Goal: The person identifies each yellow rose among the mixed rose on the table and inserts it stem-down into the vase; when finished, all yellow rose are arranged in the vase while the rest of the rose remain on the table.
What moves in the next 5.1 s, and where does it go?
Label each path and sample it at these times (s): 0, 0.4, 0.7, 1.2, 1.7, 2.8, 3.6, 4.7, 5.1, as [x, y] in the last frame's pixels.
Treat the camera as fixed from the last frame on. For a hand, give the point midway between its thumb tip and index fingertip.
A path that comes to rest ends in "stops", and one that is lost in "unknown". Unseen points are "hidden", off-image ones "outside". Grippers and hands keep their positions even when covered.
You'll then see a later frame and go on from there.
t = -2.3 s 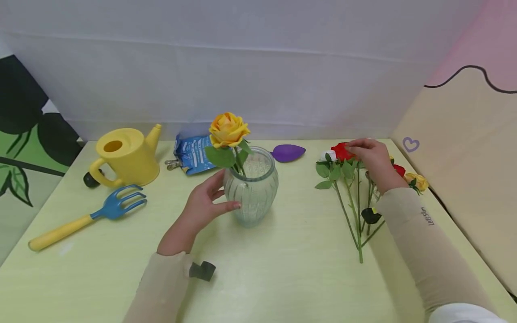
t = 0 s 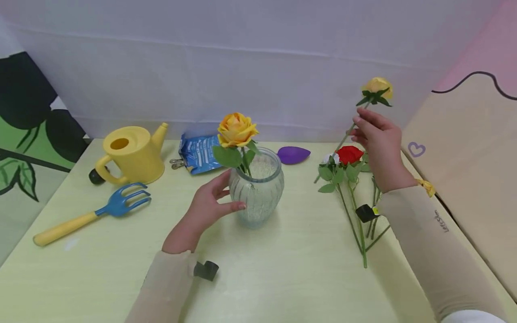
yellow rose: [378, 90] [352, 41] [303, 64] [270, 118] [266, 116] [256, 115] stops
yellow rose: [392, 162] [392, 162] [392, 162] [392, 162] [392, 162] [392, 162] [391, 163] [413, 92] [401, 68]
right hand: [348, 113] [304, 91] [271, 120] [256, 147] [259, 151] [373, 178] [372, 180] [363, 117] [349, 96]

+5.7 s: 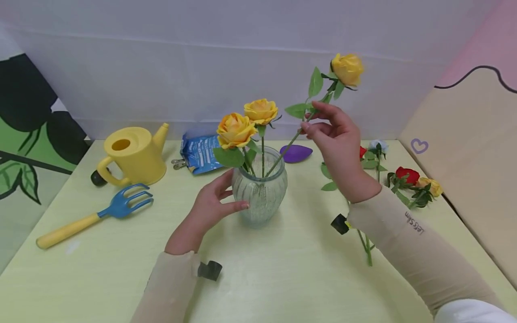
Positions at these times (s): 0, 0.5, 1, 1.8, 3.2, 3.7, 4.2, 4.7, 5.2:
yellow rose: [347, 70] [299, 97] [283, 112] [285, 121] stops
yellow rose: [433, 188] [433, 188] [433, 188] [433, 188] hidden hidden hidden [465, 134] [444, 81]
right hand: [299, 115] [273, 144] [263, 149] [316, 156] unknown

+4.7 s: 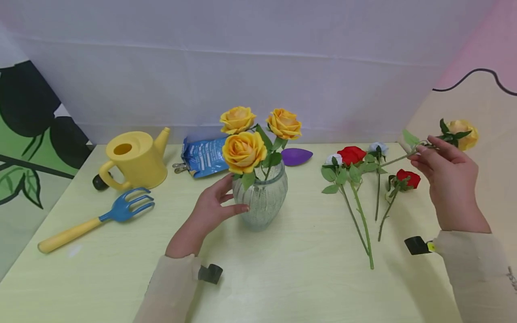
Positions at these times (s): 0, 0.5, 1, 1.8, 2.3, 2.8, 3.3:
yellow rose: [462, 135] [439, 83] [405, 74] [389, 69] [304, 120] [302, 123] [298, 132]
right hand: [414, 142] [376, 105] [342, 105] [323, 118] [273, 161] [274, 158] [278, 172]

